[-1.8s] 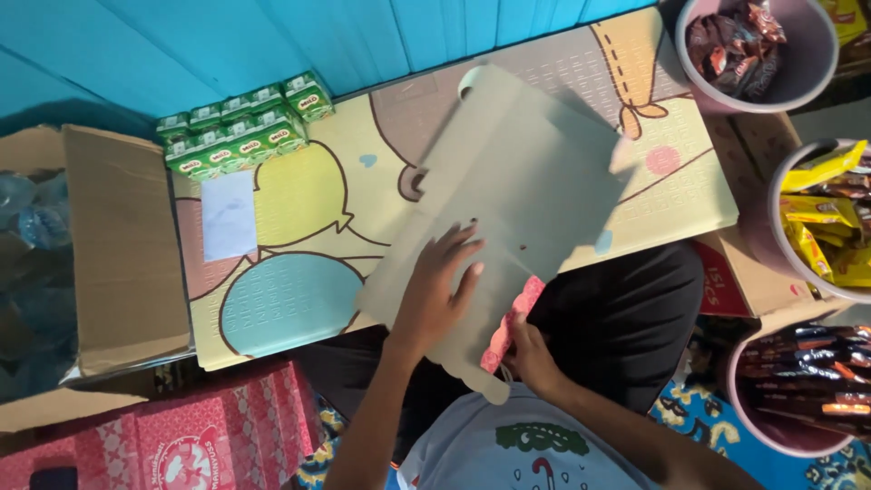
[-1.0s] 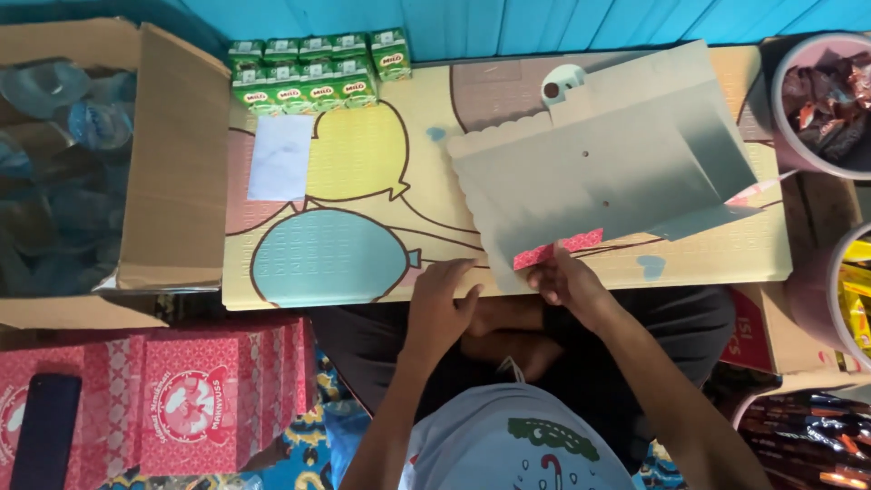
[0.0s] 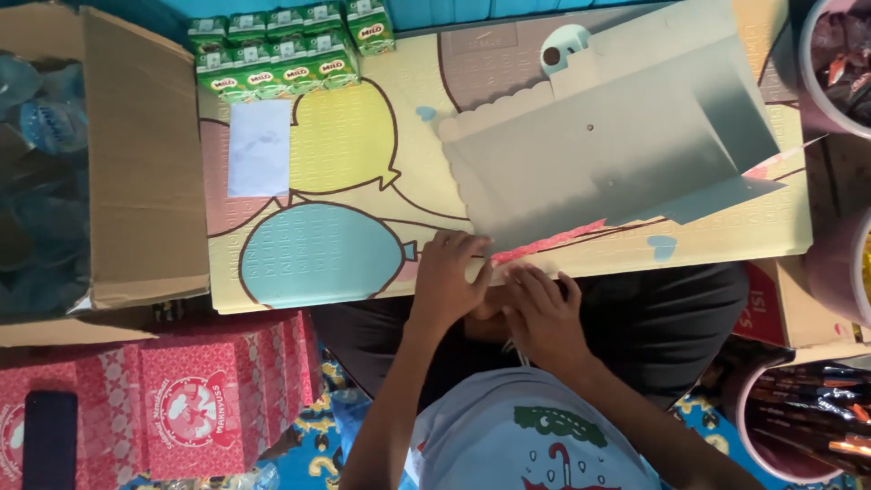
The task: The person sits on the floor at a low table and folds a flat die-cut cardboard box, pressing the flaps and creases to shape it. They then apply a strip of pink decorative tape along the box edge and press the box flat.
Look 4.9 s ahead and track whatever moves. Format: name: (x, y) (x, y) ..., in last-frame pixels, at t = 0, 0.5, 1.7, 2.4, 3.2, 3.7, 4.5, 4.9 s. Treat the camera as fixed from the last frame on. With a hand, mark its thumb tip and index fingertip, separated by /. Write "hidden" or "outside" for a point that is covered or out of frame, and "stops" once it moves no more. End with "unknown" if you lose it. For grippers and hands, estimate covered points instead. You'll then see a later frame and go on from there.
left hand: (490, 267)/(491, 246) (496, 260)/(491, 242) (488, 256)/(488, 248) (505, 268)/(492, 247) (515, 256)/(499, 244) (512, 254)/(497, 242) (501, 250)/(493, 245) (497, 249)/(492, 248)
right hand: (502, 303)/(503, 273) (497, 302)/(499, 265) (537, 271)/(546, 234) (531, 262)/(537, 228) (555, 269)/(579, 239) (536, 279)/(548, 245) (492, 300)/(501, 264) (486, 304)/(493, 266)

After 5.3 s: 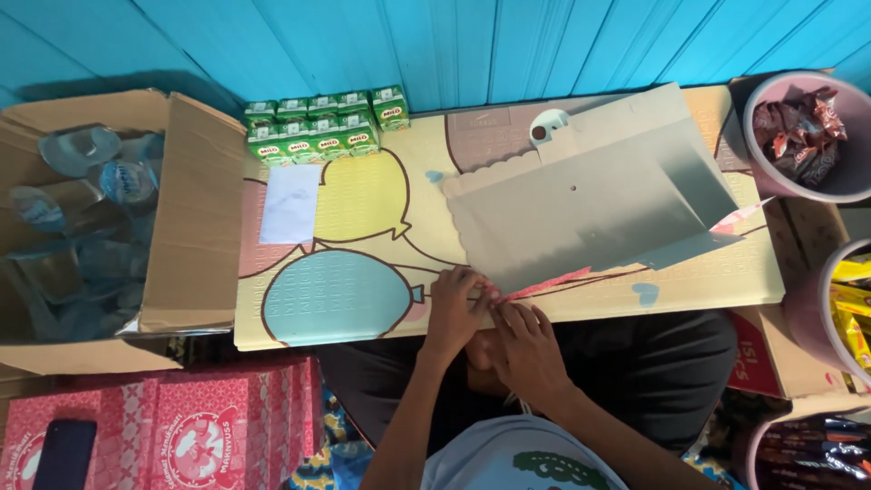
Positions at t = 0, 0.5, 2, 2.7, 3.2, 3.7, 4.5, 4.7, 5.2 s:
flat die-cut cardboard box, grey inside and pink outside: (581, 210) (581, 211) (581, 211) (588, 211) (589, 212) (590, 218) (591, 228) stops
left hand: (493, 297)/(488, 288) (490, 300)/(488, 290) (491, 290)/(486, 285) (495, 313)/(490, 310) (497, 311)/(492, 313) (504, 326)/(494, 314) (518, 330)/(503, 315) (512, 321)/(505, 323) (510, 306)/(524, 329)
right hand: (493, 349)/(494, 309) (492, 350)/(492, 309) (485, 343)/(486, 308) (500, 348)/(500, 313) (503, 351)/(505, 317) (513, 358)/(510, 329) (523, 331)/(516, 360) (519, 324)/(519, 358) (519, 316)/(525, 352)

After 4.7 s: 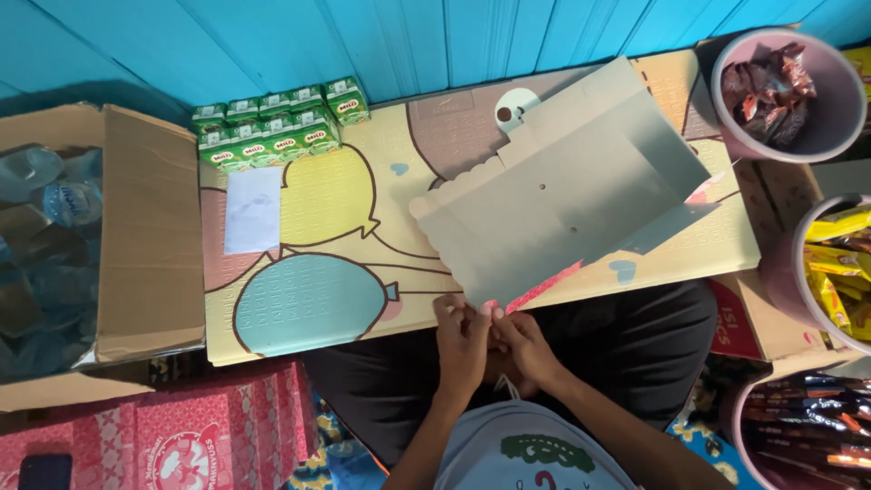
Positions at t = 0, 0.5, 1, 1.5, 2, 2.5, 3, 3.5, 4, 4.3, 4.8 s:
left hand: (482, 308)/(476, 310) (479, 293)/(497, 315) (474, 289)/(488, 316) (472, 289)/(485, 316) (470, 289)/(482, 316) (475, 291)/(481, 312) (484, 301)/(489, 307) (489, 311)/(483, 311) (482, 303)/(486, 301) (480, 308)/(485, 291) (479, 312)/(487, 296)
right hand: (493, 309)/(495, 343) (491, 301)/(500, 337) (494, 299)/(495, 334) (493, 298)/(490, 332) (489, 300)/(487, 324) (492, 305)/(486, 326) (496, 306)/(487, 330) (499, 306)/(483, 321) (494, 303)/(483, 323) (495, 309)/(489, 328) (498, 309)/(490, 326)

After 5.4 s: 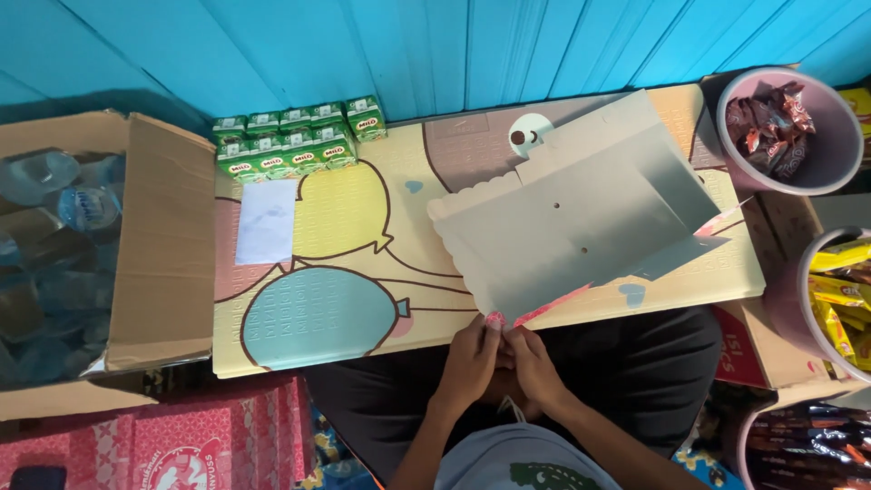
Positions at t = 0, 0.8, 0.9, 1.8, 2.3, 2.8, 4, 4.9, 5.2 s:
flat die-cut cardboard box, grey inside and pink outside: (570, 225) (573, 227) (575, 229) (573, 229) (566, 227) (552, 226) (559, 232) (577, 242) (571, 242)
left hand: (497, 324)/(507, 332) (501, 323)/(505, 338) (505, 324)/(502, 341) (506, 329)/(497, 340) (495, 328)/(482, 335) (472, 326)/(449, 292) (480, 334)/(487, 325) (480, 349)/(493, 337) (476, 348)/(486, 331)
right hand: (511, 328)/(501, 351) (507, 331)/(490, 342) (507, 332)/(488, 341) (502, 356)/(486, 350) (511, 405)/(511, 407) (524, 356)/(523, 347) (550, 320)/(538, 307) (499, 282)/(488, 254) (471, 257)/(465, 215)

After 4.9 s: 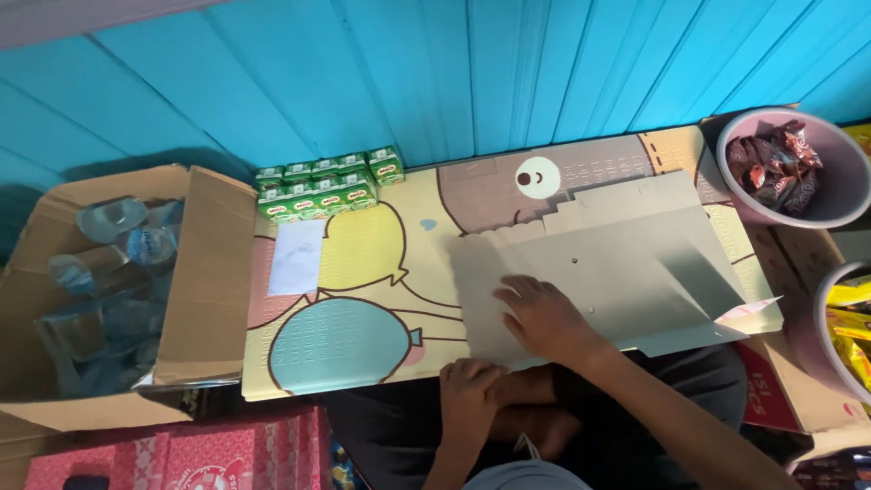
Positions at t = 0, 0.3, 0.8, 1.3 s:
left hand: (493, 386)/(506, 373) (490, 384)/(498, 367) (492, 384)/(499, 372) (493, 356)/(483, 341)
right hand: (509, 319)/(498, 292) (484, 296)/(478, 257) (471, 291)/(471, 247) (467, 291)/(466, 244)

